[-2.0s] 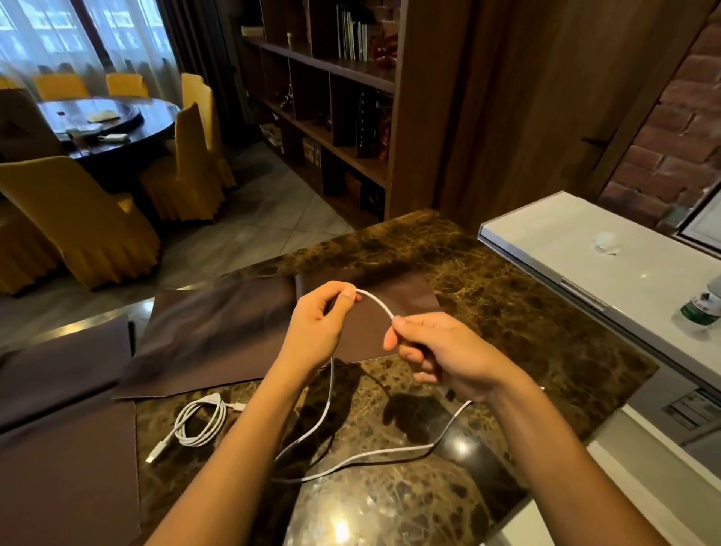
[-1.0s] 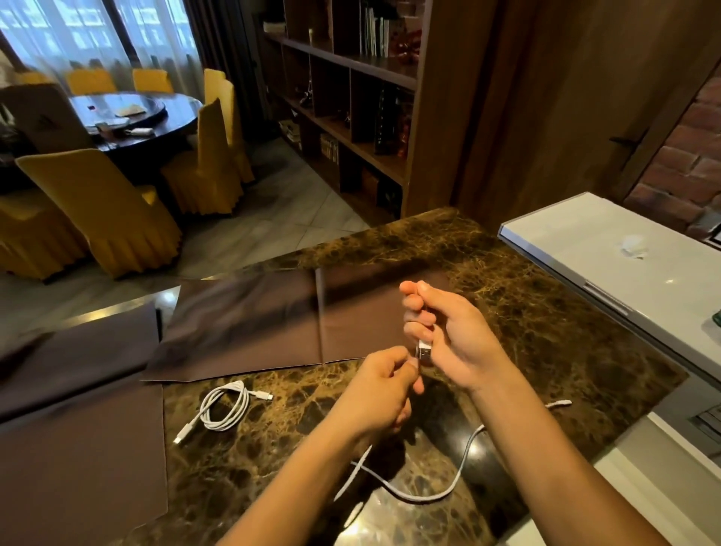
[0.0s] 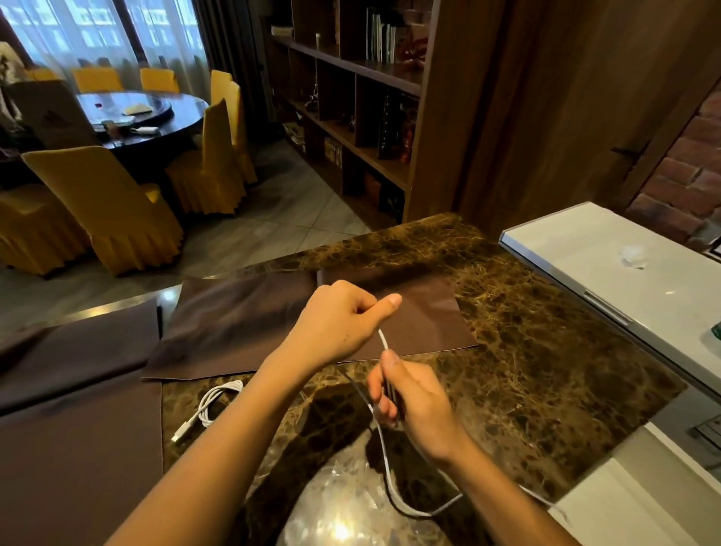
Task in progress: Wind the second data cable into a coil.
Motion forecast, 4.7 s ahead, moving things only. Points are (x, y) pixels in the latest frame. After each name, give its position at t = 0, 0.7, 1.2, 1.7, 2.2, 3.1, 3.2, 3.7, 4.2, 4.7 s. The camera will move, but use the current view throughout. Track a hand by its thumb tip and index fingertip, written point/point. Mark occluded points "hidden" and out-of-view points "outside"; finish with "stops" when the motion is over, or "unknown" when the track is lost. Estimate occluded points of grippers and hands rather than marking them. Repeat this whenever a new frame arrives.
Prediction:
white data cable: (384, 344) (409, 339) (415, 362) (389, 366) (379, 380) (422, 349) (420, 351) (396, 396) (392, 383) (424, 313)
left hand: (401, 292)/(357, 330) (406, 343)/(412, 377) (414, 363)/(407, 404) (410, 273)/(365, 324) (403, 276)/(372, 331) (425, 366)/(434, 408) (420, 368)/(425, 410) (408, 333)/(377, 377) (399, 300)/(367, 358) (394, 367)/(401, 407)
right hand: (386, 348)/(372, 395) (432, 252)/(423, 280) (409, 288)/(396, 321) (390, 331)/(362, 391) (366, 350)/(352, 404) (439, 263)/(420, 291) (430, 274)/(412, 303) (393, 346)/(376, 395) (384, 360)/(373, 417) (423, 280)/(415, 315)

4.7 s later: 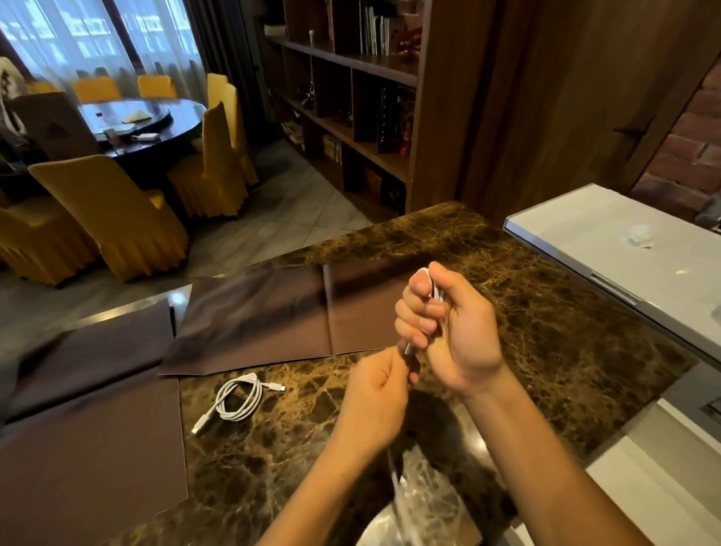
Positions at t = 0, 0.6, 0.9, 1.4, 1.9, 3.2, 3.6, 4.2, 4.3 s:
white data cable: (431, 295) (395, 389) (370, 395) (396, 356) (402, 351) (364, 361) (353, 362) stops
left hand: (404, 350)/(413, 387) (406, 330)/(385, 371) (390, 304)/(343, 355) (359, 336)/(401, 381) (369, 339)/(382, 365) (336, 331)/(362, 346) (343, 358)/(354, 344) (361, 363)/(377, 371) (363, 364)/(369, 379)
right hand: (428, 262)/(422, 295) (383, 357)/(388, 392) (363, 358)/(355, 418) (391, 322)/(406, 382) (395, 317)/(402, 382) (375, 304)/(373, 345) (364, 307)/(360, 349) (374, 310)/(369, 356) (369, 315)/(360, 358)

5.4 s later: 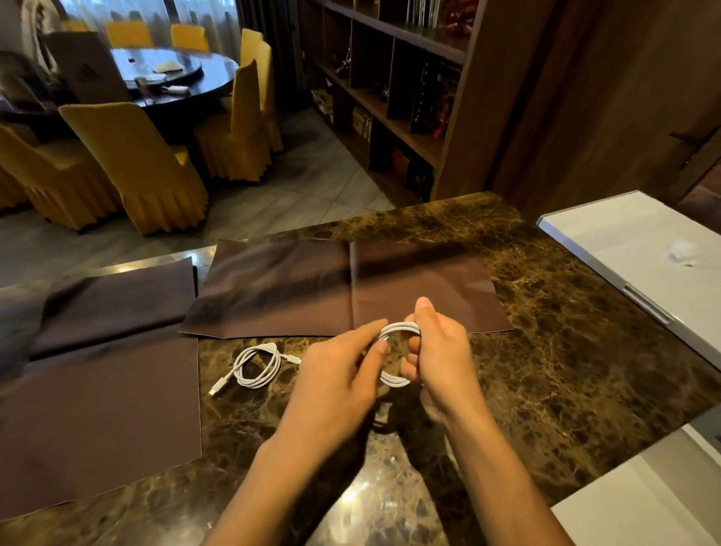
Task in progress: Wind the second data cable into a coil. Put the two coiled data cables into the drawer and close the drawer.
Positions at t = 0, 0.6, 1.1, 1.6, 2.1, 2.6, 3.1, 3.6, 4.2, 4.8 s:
white data cable: (398, 353) (381, 339) (384, 342) (384, 349) (391, 346) (385, 355) (350, 393) (306, 384) (275, 420) (276, 420)
left hand: (384, 343)/(394, 315) (354, 325)/(368, 322) (363, 333)/(379, 328) (359, 336)/(376, 335) (364, 330)/(373, 348) (360, 335)/(374, 340) (332, 363)/(342, 385) (284, 363)/(300, 369) (238, 397)/(244, 390) (251, 354)/(255, 343)
right hand: (420, 301)/(405, 331) (418, 348)/(401, 342) (392, 352)/(398, 343) (400, 344)/(413, 331) (431, 335)/(404, 354) (454, 331)/(427, 345) (398, 359)/(388, 374) (321, 370)/(316, 362) (282, 380)/(286, 383) (279, 401)/(284, 392)

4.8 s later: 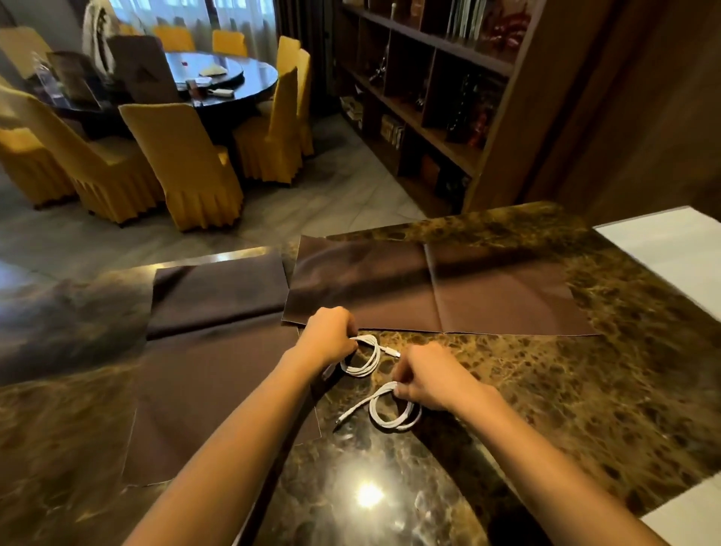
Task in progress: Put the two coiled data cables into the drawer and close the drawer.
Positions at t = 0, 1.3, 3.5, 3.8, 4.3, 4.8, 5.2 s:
white data cable: (392, 406) outside (682, 485) (703, 503) stops
white data cable: (360, 355) (696, 487) (632, 496) (636, 503) stops
white drawer with black handle: (689, 518) (689, 518) (689, 518) (689, 518) (689, 518) outside outside
left hand: (355, 344)/(355, 334) (693, 475)/(695, 475) (620, 501)/(611, 506) outside/(689, 531) outside outside outside
right hand: (392, 389)/(393, 382) outside (705, 480)/(696, 484) outside outside outside outside

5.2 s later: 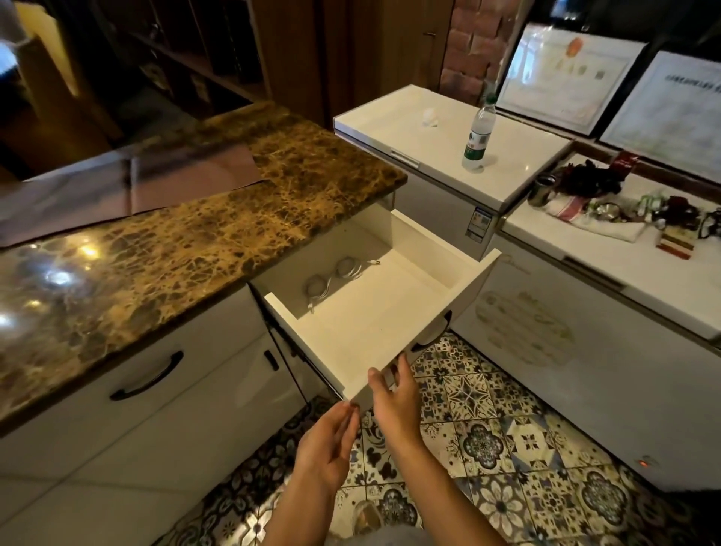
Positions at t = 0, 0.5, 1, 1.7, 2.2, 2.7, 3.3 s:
white drawer with black handle: (377, 307) (373, 301) (362, 290) (352, 277) (348, 269) (346, 263) (342, 255)
left hand: (352, 409)/(356, 407) (341, 395)/(344, 392) (321, 373)/(324, 371) (300, 347)/(304, 344) (287, 333)/(291, 330) (273, 333)/(280, 318) (208, 326)/(255, 319)
right hand: (369, 369)/(400, 348) (359, 357)/(389, 337) (338, 337)/(369, 321) (316, 314)/(347, 299) (304, 302)/(334, 288) (294, 290)/(325, 279) (301, 255)/(306, 264)

